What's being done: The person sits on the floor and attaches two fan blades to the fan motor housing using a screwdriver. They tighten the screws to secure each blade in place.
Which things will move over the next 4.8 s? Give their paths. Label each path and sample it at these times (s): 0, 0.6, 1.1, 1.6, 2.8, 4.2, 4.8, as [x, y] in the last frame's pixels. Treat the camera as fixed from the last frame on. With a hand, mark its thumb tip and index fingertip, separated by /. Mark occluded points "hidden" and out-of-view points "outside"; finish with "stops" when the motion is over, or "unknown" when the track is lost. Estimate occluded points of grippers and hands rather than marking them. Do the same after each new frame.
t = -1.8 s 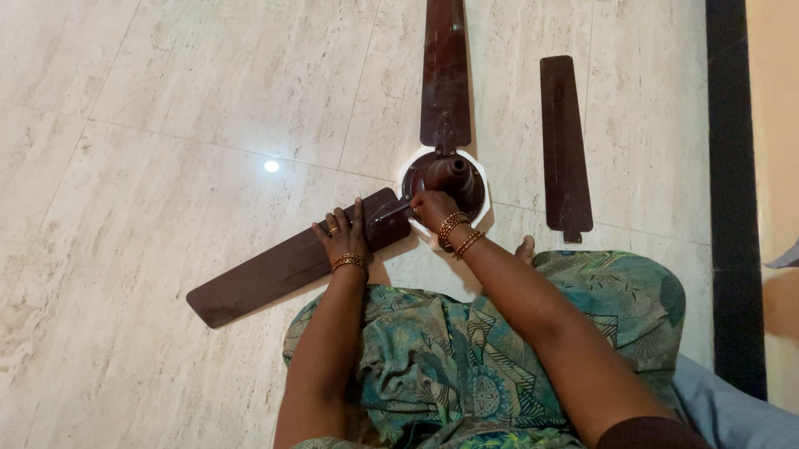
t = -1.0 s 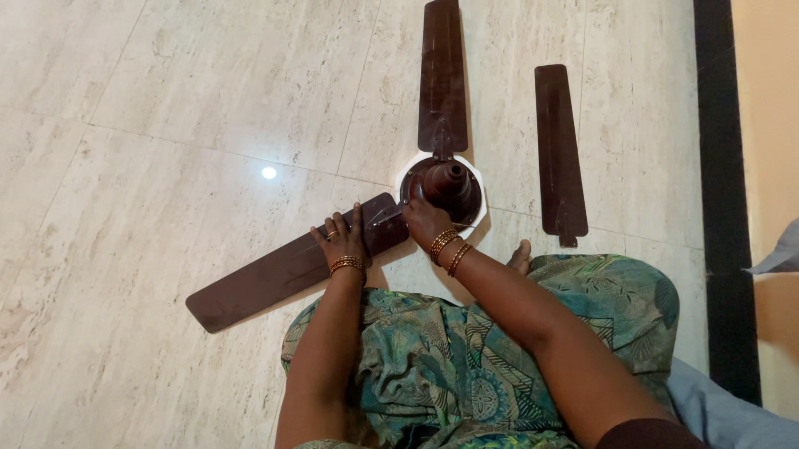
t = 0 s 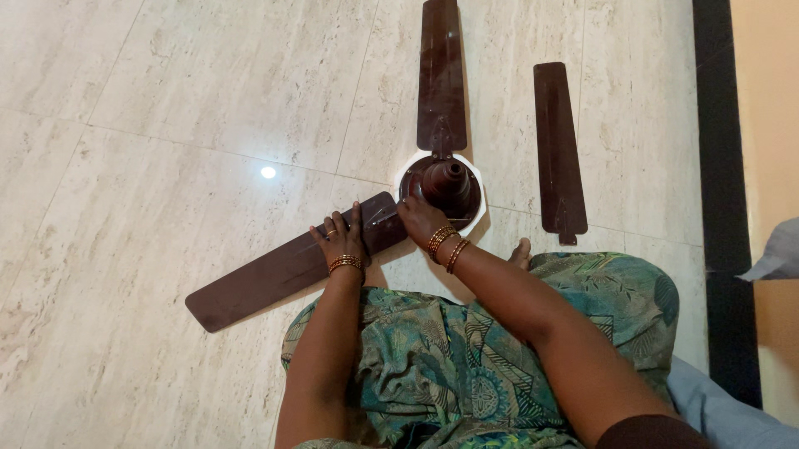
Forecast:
right hand: [410, 217]/[406, 212] [407, 218]/[411, 207] [407, 217]/[413, 208] [407, 215]/[414, 211] [412, 213]/[412, 211] [412, 213]/[414, 211] [447, 196]/[434, 186]

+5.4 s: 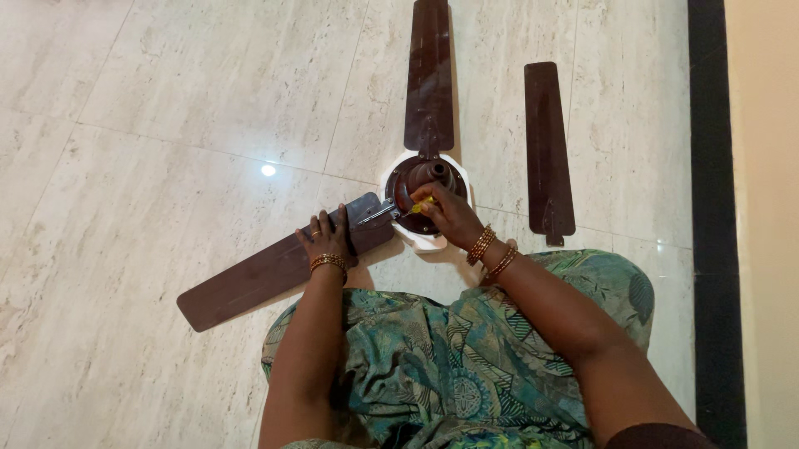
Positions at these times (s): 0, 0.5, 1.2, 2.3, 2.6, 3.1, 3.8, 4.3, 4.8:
yellow-handled screwdriver: [418, 207] [407, 206] [403, 209] [388, 211] stops
left hand: [361, 265]/[341, 203] [384, 224]/[376, 217] [388, 222]/[382, 217] [385, 221]/[383, 211] [389, 222]/[385, 211] [388, 224]/[383, 209] [389, 221]/[386, 212] stops
right hand: [422, 205]/[418, 196] [415, 205]/[409, 195] [404, 212]/[401, 198] [392, 215]/[380, 191] [390, 216]/[386, 193] [389, 219]/[375, 199] [390, 217]/[384, 202] stops

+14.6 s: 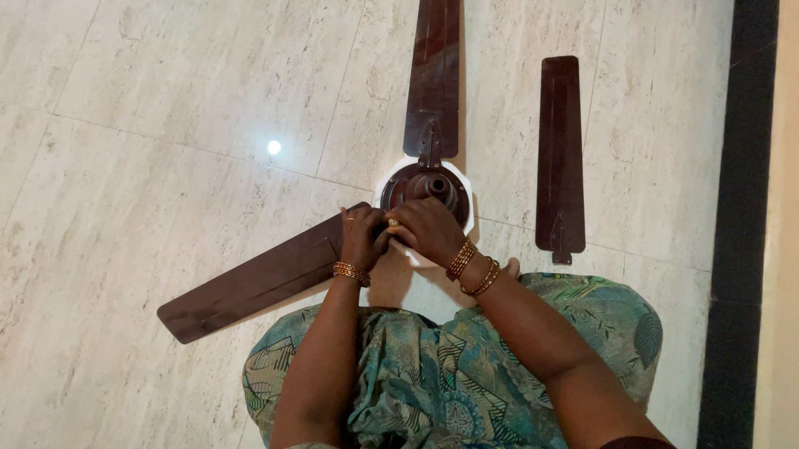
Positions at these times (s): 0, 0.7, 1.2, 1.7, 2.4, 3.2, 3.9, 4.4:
yellow-handled screwdriver: [392, 223] [396, 214] [411, 199] [392, 213] [391, 216] [379, 208] stops
left hand: [390, 231]/[386, 219] [373, 228]/[372, 204] [374, 269]/[355, 208] [358, 253]/[357, 205] [356, 255]/[357, 205] [354, 256]/[357, 205] [355, 248]/[358, 204] [354, 249]/[358, 201]
right hand: [391, 232]/[390, 217] [398, 215]/[399, 203] [412, 198]/[415, 186] [398, 218]/[393, 199] [396, 222]/[388, 200] [377, 207]/[376, 194] [383, 210]/[388, 203] [377, 210]/[391, 202]

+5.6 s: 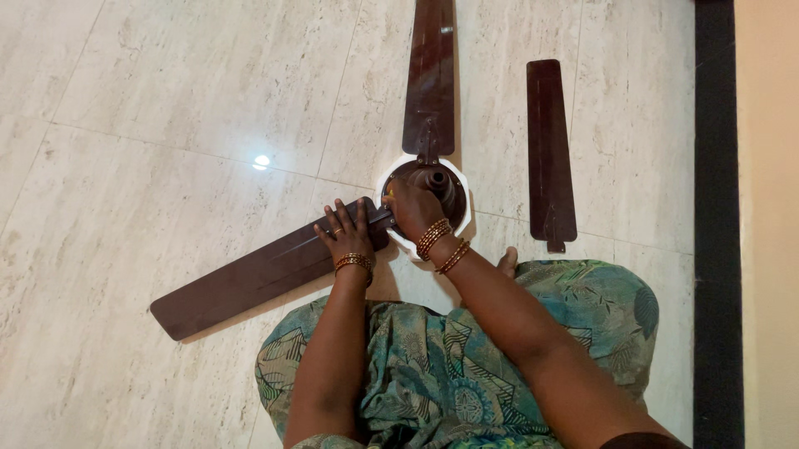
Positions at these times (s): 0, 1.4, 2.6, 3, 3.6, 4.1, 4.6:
yellow-handled screwdriver: [390, 195] [486, 201] [468, 211] [465, 212] [466, 210] [482, 195] [462, 195]
left hand: [359, 247]/[359, 198] [358, 244]/[358, 197] [348, 239]/[373, 200] [353, 237]/[374, 202] [368, 246]/[374, 200] [368, 242]/[377, 201] [379, 246]/[372, 235]
right hand: [383, 198]/[396, 194] [494, 195]/[492, 192] [469, 205]/[468, 201] [467, 206]/[466, 203] [468, 203]/[466, 201] [492, 183]/[482, 180] [461, 197]/[460, 180]

